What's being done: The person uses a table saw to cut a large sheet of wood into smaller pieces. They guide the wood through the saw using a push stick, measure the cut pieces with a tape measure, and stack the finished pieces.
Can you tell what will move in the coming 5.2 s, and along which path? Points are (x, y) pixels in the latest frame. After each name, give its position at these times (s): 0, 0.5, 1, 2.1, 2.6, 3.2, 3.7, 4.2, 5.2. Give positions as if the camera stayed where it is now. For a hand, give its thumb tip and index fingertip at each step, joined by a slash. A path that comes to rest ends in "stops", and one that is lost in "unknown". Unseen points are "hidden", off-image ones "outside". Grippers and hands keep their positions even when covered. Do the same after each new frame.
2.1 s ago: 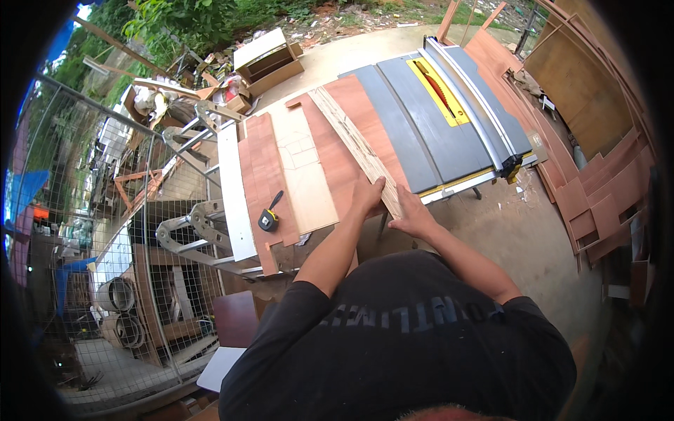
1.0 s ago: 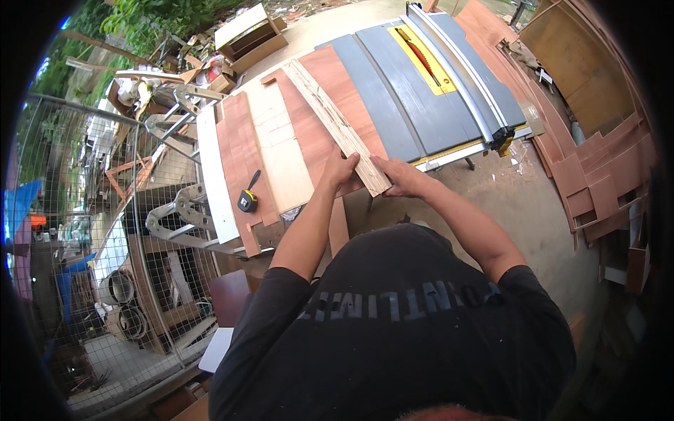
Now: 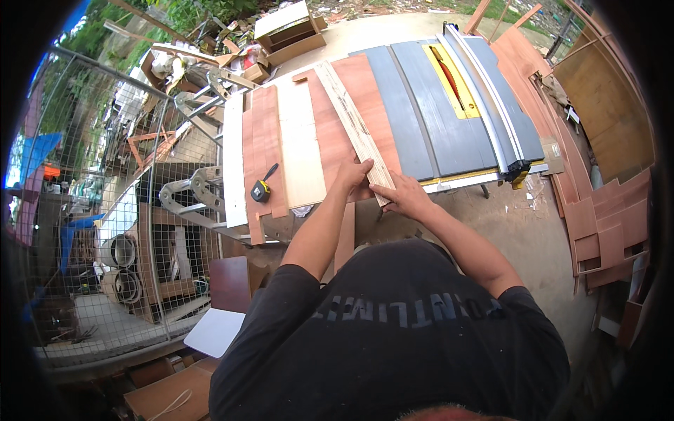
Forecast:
bundle of long plywood strips: (357, 129) (350, 121) (369, 165) (360, 129) (359, 134) (359, 140) (354, 146) (354, 143) (355, 149)
left hand: (371, 161)/(365, 149) (372, 160)/(366, 149) (365, 156)/(382, 165) (378, 132)/(363, 109) (370, 121)/(354, 99) (360, 109)/(348, 85) (367, 100)/(347, 83) (365, 103)/(349, 87) (353, 108)/(348, 88)
right hand: (385, 210)/(371, 185) (367, 192)/(380, 155) (380, 235)/(397, 202) (377, 202)/(390, 172) (374, 213)/(389, 180) (375, 212)/(396, 193) (401, 210)/(413, 201) (377, 219)/(384, 193) (381, 234)/(385, 195)

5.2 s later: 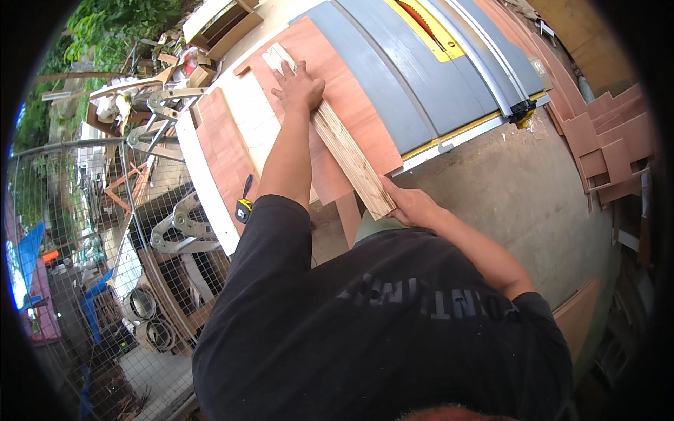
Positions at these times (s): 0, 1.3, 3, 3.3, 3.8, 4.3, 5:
bundle of long plywood strips: (332, 129) (329, 128) (351, 263) (380, 363) (422, 372) (493, 355) (507, 350)
left hand: (315, 83)/(301, 61) (313, 80)/(302, 58) (337, 298)/(332, 240) (389, 382)/(368, 349) (437, 364)/(427, 369) (494, 348)/(490, 353) (517, 345)/(519, 342)
right hand: (389, 215)/(383, 173) (387, 180)/(363, 194) (447, 254)/(438, 233) (470, 296)/(446, 289) (503, 214)/(495, 198) (473, 221)/(461, 209) (456, 288)/(453, 280)

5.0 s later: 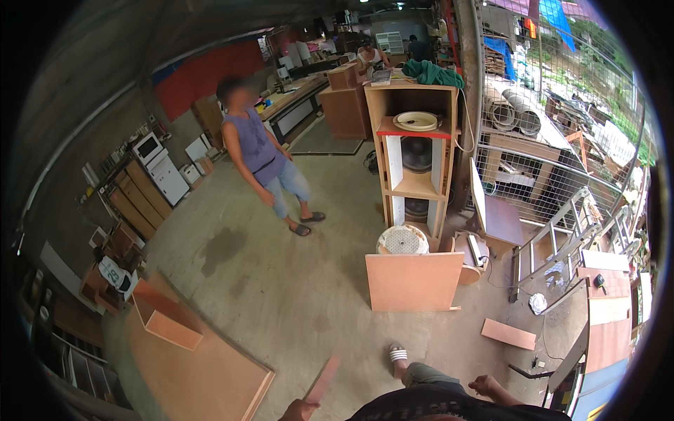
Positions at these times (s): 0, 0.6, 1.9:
bundle of long plywood strips: (314, 395) (276, 348) (252, 249)
left hand: (315, 408)/(309, 408) (293, 340)/(295, 343) (249, 252)/(254, 259)
right hand: (470, 389)/(473, 389) (408, 328)/(407, 331) (317, 249)/(315, 251)

